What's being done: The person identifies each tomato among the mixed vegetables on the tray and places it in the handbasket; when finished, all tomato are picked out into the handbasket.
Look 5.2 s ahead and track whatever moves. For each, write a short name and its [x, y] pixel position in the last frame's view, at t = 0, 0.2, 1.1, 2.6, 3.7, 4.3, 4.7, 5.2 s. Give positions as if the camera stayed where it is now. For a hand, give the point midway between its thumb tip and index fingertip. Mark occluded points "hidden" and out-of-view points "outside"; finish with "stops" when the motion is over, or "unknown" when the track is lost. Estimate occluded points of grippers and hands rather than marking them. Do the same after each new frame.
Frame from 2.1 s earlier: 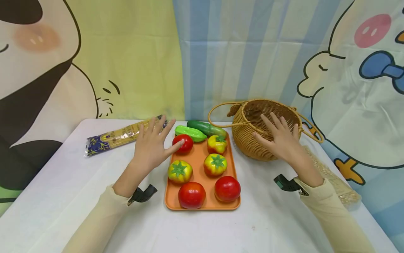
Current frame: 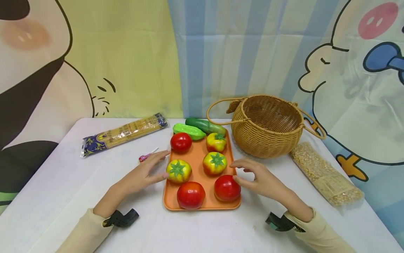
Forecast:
red tomato with yellow top: [227, 188] [227, 188] [225, 189] [235, 166] [242, 136] [249, 130] [255, 125] [263, 121]
left hand: [167, 165] [166, 170] [167, 175] unknown
right hand: [231, 174] [228, 178] [224, 187] [238, 164] [245, 133] [253, 127] [261, 121] [270, 117]

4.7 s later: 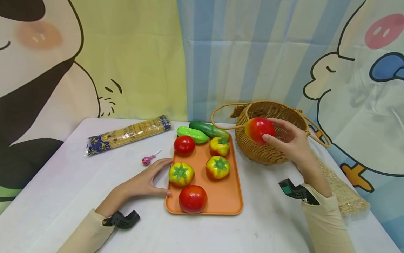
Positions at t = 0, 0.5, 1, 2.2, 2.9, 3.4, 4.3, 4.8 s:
red tomato with yellow top: [259, 131] [268, 126] [274, 122] [267, 124] [263, 126] [271, 129] stops
right hand: [265, 127] [275, 123] [279, 120] [268, 123] [264, 126] [263, 128] [265, 128] [268, 126]

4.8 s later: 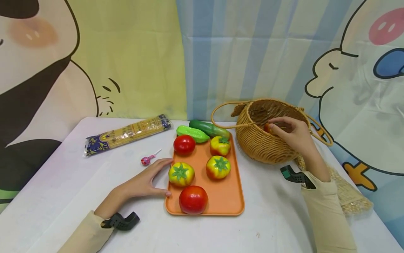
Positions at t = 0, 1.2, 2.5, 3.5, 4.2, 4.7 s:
yellow-red tomato with green leaves: [218, 167] [218, 167] [217, 168] [214, 173] [219, 167] [226, 160]
right hand: [269, 125] [257, 135] [220, 164] [216, 171] [222, 166] [229, 159]

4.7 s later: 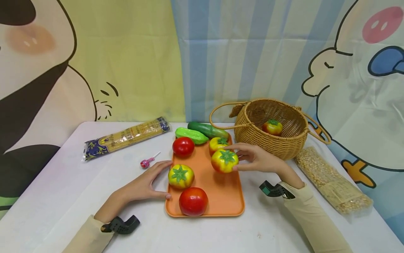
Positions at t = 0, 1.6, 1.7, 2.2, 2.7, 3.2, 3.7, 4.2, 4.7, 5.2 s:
yellow-red tomato with green leaves: [225, 161] [256, 127] [259, 125] [268, 120] [271, 121] [268, 123] [268, 125] [266, 126] hidden hidden
right hand: [228, 160] [263, 129] [266, 127] [275, 122] [276, 122] [271, 123] [271, 123] [269, 124] [267, 126] [268, 127]

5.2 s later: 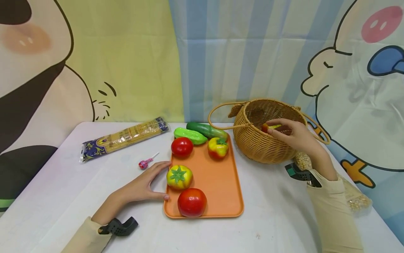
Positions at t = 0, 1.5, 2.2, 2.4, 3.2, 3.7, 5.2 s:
right hand: [267, 128] [259, 127] [238, 138] [232, 144] [219, 152] [218, 153] [221, 159]

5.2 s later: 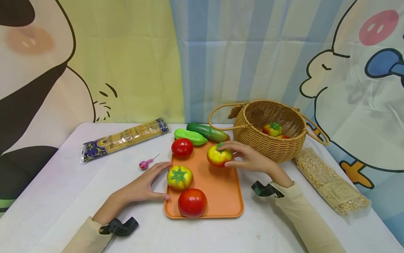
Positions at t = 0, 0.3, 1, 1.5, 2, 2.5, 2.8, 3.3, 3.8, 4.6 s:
yellow-red tomato with green stem: [219, 155] [224, 152] [239, 140] [252, 132] [264, 124] [272, 121] [275, 119] [272, 123] [269, 125] [266, 126]
right hand: [221, 159] [226, 156] [243, 145] [257, 137] [270, 129] [276, 124] [277, 123] [273, 126] [269, 125] [267, 125]

